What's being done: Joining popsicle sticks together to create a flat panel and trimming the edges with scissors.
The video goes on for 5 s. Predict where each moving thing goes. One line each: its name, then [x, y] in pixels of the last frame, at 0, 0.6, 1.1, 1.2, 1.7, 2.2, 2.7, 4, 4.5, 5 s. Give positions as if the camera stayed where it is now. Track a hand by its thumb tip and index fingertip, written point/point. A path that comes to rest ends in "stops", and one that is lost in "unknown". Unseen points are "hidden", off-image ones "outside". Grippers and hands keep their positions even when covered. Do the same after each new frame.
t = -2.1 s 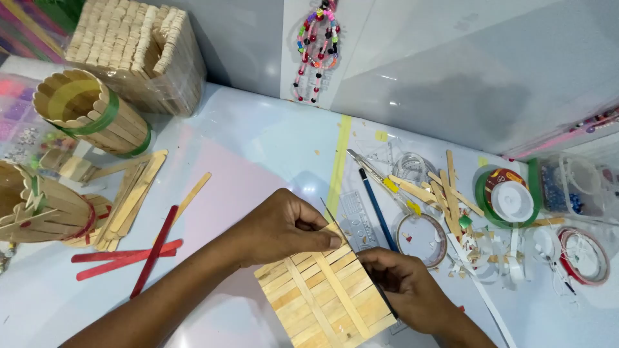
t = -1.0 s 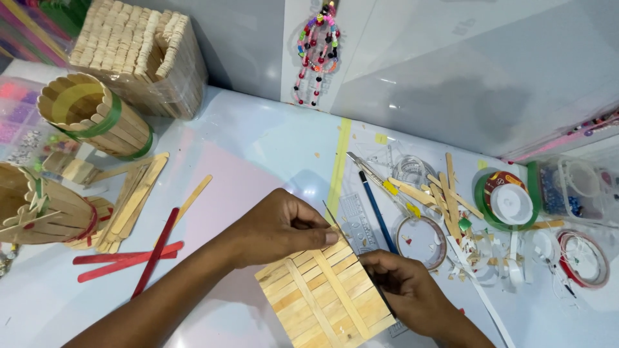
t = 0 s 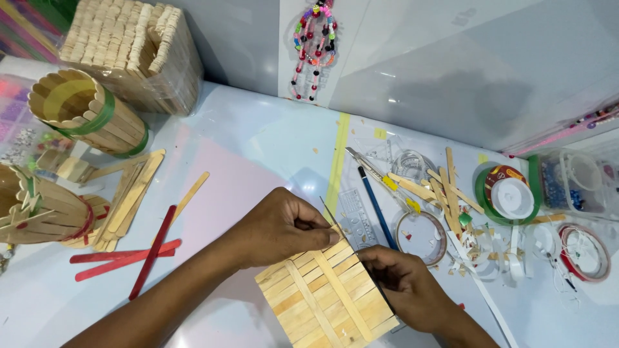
flat popsicle stick panel: [326, 291] [326, 290] [327, 292] [328, 291] [326, 293] [331, 299] [331, 302] [324, 196] [337, 190] [333, 184]
black-handled scissors: [358, 256] [358, 255] [357, 255] [357, 255] [357, 256] [358, 258] [358, 259] [384, 251] stops
left hand: [335, 237]/[336, 248] [336, 236]/[340, 242] [337, 240]/[340, 245] [338, 240]/[341, 244] [337, 241]/[341, 246] [341, 247]/[345, 249] [340, 248]/[345, 253] [293, 153]/[302, 157] [309, 169]/[286, 196] [294, 166]/[295, 176]
right hand: [358, 284]/[344, 261] [358, 283]/[345, 258] [355, 284]/[344, 257] [355, 284]/[344, 259] [355, 284]/[344, 260] [355, 286]/[342, 263] [354, 285]/[340, 262] [387, 201]/[377, 201] [384, 181]/[387, 206] [371, 196]/[368, 201]

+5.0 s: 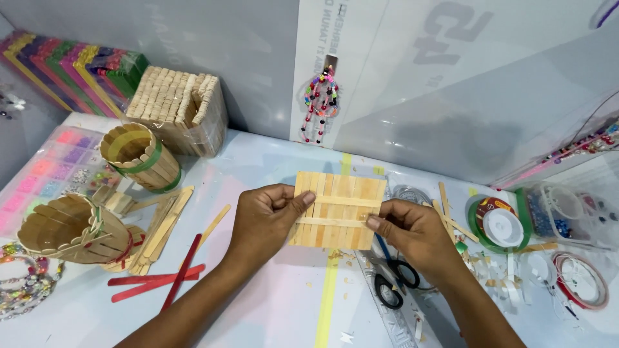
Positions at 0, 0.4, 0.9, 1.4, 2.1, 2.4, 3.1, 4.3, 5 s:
flat popsicle stick panel: [337, 211] [336, 206] [338, 206] [337, 205] [336, 206] [336, 203] [341, 209] [340, 210] [347, 200]
left hand: [304, 196]/[305, 206] [304, 196]/[304, 205] [310, 199]/[309, 206] [306, 196]/[306, 202] [321, 205]/[310, 225] [319, 203]/[301, 226] [311, 200]/[290, 217] [311, 194]/[304, 212] [318, 203]/[312, 222]
right hand: [370, 220]/[367, 225] [384, 213]/[373, 209] [383, 213]/[373, 211] [374, 217]/[367, 213] [370, 210]/[366, 219] [369, 217]/[359, 208] [372, 213]/[379, 226] [363, 227]/[356, 212] [369, 213]/[360, 203]

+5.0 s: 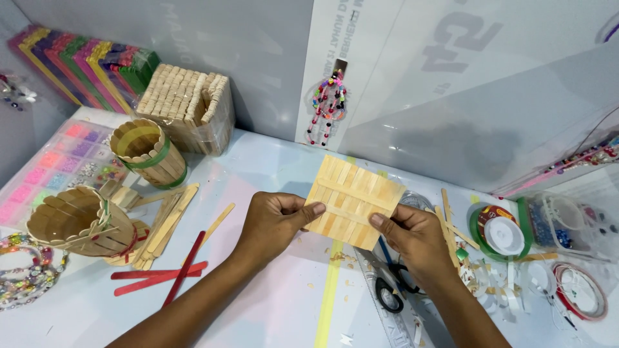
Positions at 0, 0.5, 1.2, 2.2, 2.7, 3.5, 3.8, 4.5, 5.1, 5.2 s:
flat popsicle stick panel: [352, 203] [342, 210] [338, 211] [310, 214] [281, 225] [294, 250] [302, 246] [309, 249] stops
plain wooden popsicle stick: hidden hidden hidden hidden [446, 208] [461, 194] [429, 200] hidden hidden hidden
left hand: [324, 205]/[316, 224] [320, 197]/[309, 223] [316, 195]/[322, 208] [303, 186]/[299, 200] [279, 195]/[278, 196] [303, 201]/[309, 223] [308, 196]/[277, 215] [308, 203]/[299, 228] [310, 210]/[303, 228] [310, 210]/[302, 227]
right hand: [373, 217]/[364, 207] [361, 223]/[352, 214] [367, 215]/[376, 238] [363, 218]/[359, 217] [423, 232]/[421, 229] [464, 186]/[467, 183] [431, 197]/[425, 193] [327, 217]/[324, 212] [324, 215]/[325, 212] [322, 213]/[323, 212]

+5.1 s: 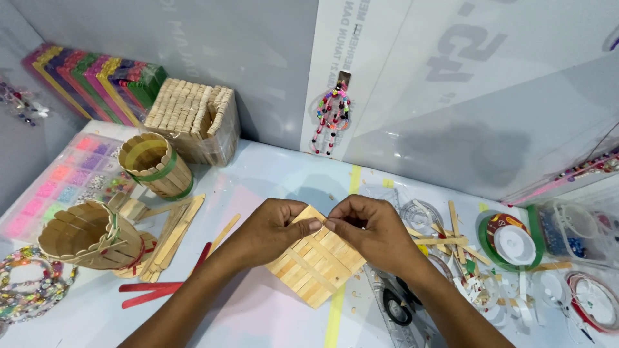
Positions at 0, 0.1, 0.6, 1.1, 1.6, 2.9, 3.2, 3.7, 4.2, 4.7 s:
flat popsicle stick panel: [315, 257] [315, 257] [312, 255] [312, 254] [311, 245] [318, 216] [317, 219] [319, 215] [320, 217] [291, 224]
left hand: [315, 221]/[308, 239] [315, 220]/[307, 238] [310, 212]/[309, 234] [309, 211]/[308, 231] [305, 208]/[303, 227] [290, 186]/[301, 194] [290, 187]/[301, 193] [304, 189]/[309, 196] [306, 188]/[307, 208] [281, 193]/[282, 200]
right hand: [330, 226]/[330, 223] [327, 224]/[328, 223] [327, 224]/[327, 222] [326, 227]/[327, 221] [348, 210]/[346, 209] [359, 196]/[359, 225] [358, 198]/[357, 226] [362, 195]/[360, 221] [340, 204]/[339, 220] [350, 220]/[345, 217]

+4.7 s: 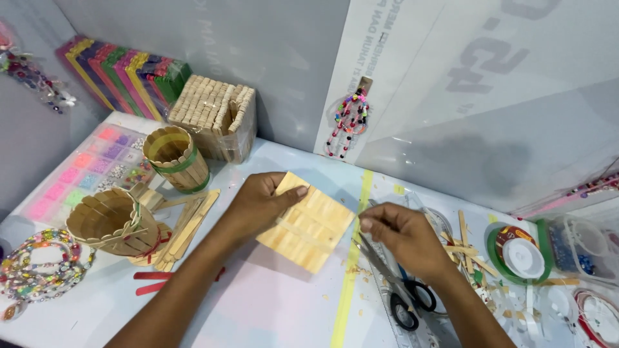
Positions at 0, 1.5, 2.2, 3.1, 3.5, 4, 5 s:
flat popsicle stick panel: [305, 222] [283, 242] [285, 247] [286, 262] [286, 274] [288, 275] [281, 289]
small bunch of wood trimmings: hidden [357, 277] hidden [365, 299] [360, 308] [362, 299] [346, 230]
left hand: [296, 192]/[296, 199] [306, 194]/[275, 209] [311, 201]/[268, 205] [319, 226]/[287, 230] [318, 246]/[318, 237] [317, 238]/[314, 239] [310, 256]/[313, 245]
right hand: [363, 222]/[358, 219] [334, 298]/[350, 259] [348, 300]/[352, 291] [386, 302]/[361, 283] [360, 317]/[354, 305] [368, 316]/[357, 297] [352, 236]/[344, 232]

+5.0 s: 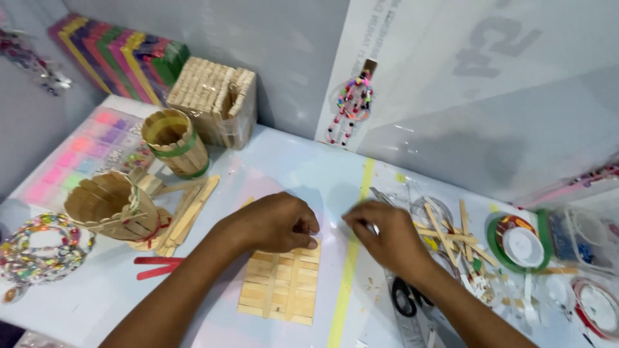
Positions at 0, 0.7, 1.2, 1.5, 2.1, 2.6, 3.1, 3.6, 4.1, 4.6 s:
small bunch of wood trimmings: [346, 218] [264, 154] [269, 156] stops
left hand: [310, 244]/[313, 233] [309, 249]/[312, 237] [305, 244]/[309, 236] [314, 249]/[294, 234] [335, 283]/[332, 273] [351, 282]/[346, 287] [333, 242]/[328, 254] [326, 227]/[326, 226] [322, 225]/[326, 221] [321, 224]/[324, 223]
right hand: [353, 224]/[345, 221] [275, 147]/[265, 148] [370, 259]/[359, 256] [373, 307]/[363, 281] [366, 298]/[363, 295] [355, 305]/[359, 283] [365, 289]/[361, 268] [351, 250]/[345, 250] [353, 272]/[349, 267] [365, 264]/[359, 263]

